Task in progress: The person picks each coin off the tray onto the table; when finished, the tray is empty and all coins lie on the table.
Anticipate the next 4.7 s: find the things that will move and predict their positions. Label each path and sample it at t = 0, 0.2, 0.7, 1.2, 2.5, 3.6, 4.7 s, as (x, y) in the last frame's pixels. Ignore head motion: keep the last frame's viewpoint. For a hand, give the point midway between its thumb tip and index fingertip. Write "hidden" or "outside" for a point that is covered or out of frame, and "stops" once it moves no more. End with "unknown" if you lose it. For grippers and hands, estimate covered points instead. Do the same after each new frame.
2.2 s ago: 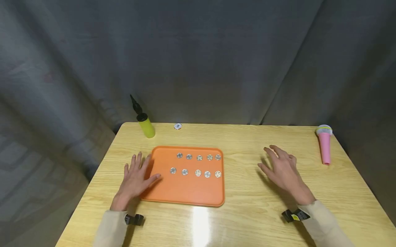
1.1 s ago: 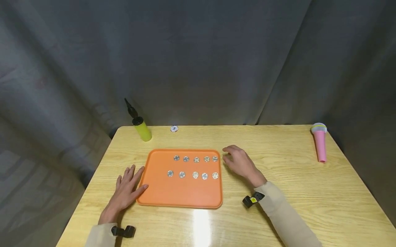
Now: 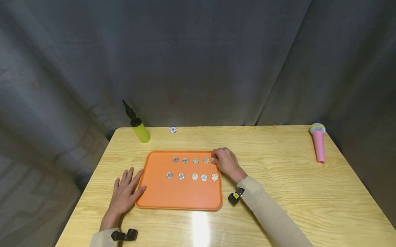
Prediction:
silver coin: (213, 160) (213, 160) (213, 159) (214, 158) (231, 155) (231, 157) (232, 158)
right hand: (213, 161) (213, 161) (213, 162) (214, 161) (235, 153) (234, 155) (234, 150)

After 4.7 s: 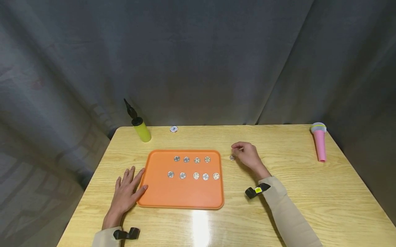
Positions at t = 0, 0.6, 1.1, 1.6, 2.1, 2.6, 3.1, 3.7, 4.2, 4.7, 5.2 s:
silver coin: (207, 159) (207, 159) (207, 159) (207, 159) (207, 159) (207, 159) (208, 159) (209, 159) (213, 157) (223, 156) (238, 155)
right hand: (236, 149) (223, 150) (212, 152) (207, 157) (206, 159) (207, 161) (207, 162) (211, 158) (217, 156) (228, 154) (244, 154)

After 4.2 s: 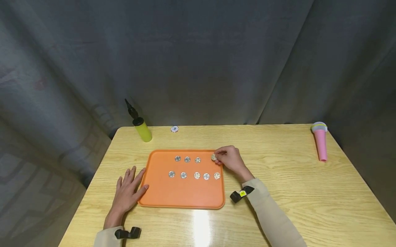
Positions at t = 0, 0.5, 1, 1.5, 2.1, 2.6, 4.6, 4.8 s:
silver coin: (214, 157) (224, 155) (239, 154) (245, 156) stops
right hand: (217, 156) (229, 154) (244, 153) (251, 155) (250, 156) (251, 155) (202, 159) (199, 159)

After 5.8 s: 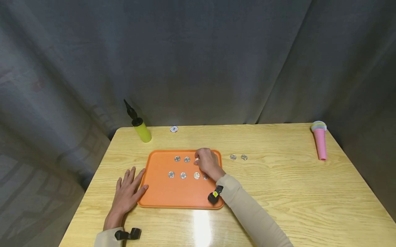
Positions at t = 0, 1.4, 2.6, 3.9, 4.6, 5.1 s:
silver coin: (197, 159) (202, 159) (234, 150) (255, 151) (257, 155) (257, 156)
right hand: (196, 162) (205, 157) (240, 149) (261, 150) (264, 154) (263, 156)

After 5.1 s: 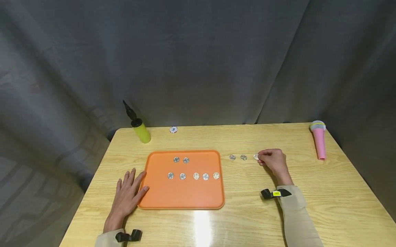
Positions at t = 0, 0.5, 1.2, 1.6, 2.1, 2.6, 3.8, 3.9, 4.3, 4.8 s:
right hand: (262, 156) (262, 156) (261, 152) (250, 151) (228, 153) (211, 155) (189, 160) (187, 160) stops

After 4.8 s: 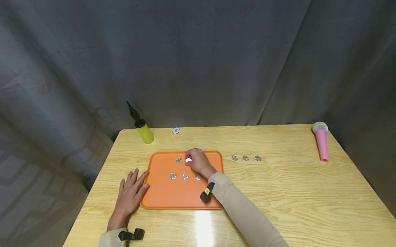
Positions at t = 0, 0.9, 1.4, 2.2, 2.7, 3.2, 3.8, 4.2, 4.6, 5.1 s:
silver coin: (188, 160) (192, 160) (199, 157) (218, 154) (231, 154) (243, 153) (256, 154) (264, 154) (270, 157) (270, 158)
right hand: (187, 163) (193, 158) (200, 156) (221, 153) (236, 152) (249, 152) (262, 151) (270, 152) (276, 155) (277, 155)

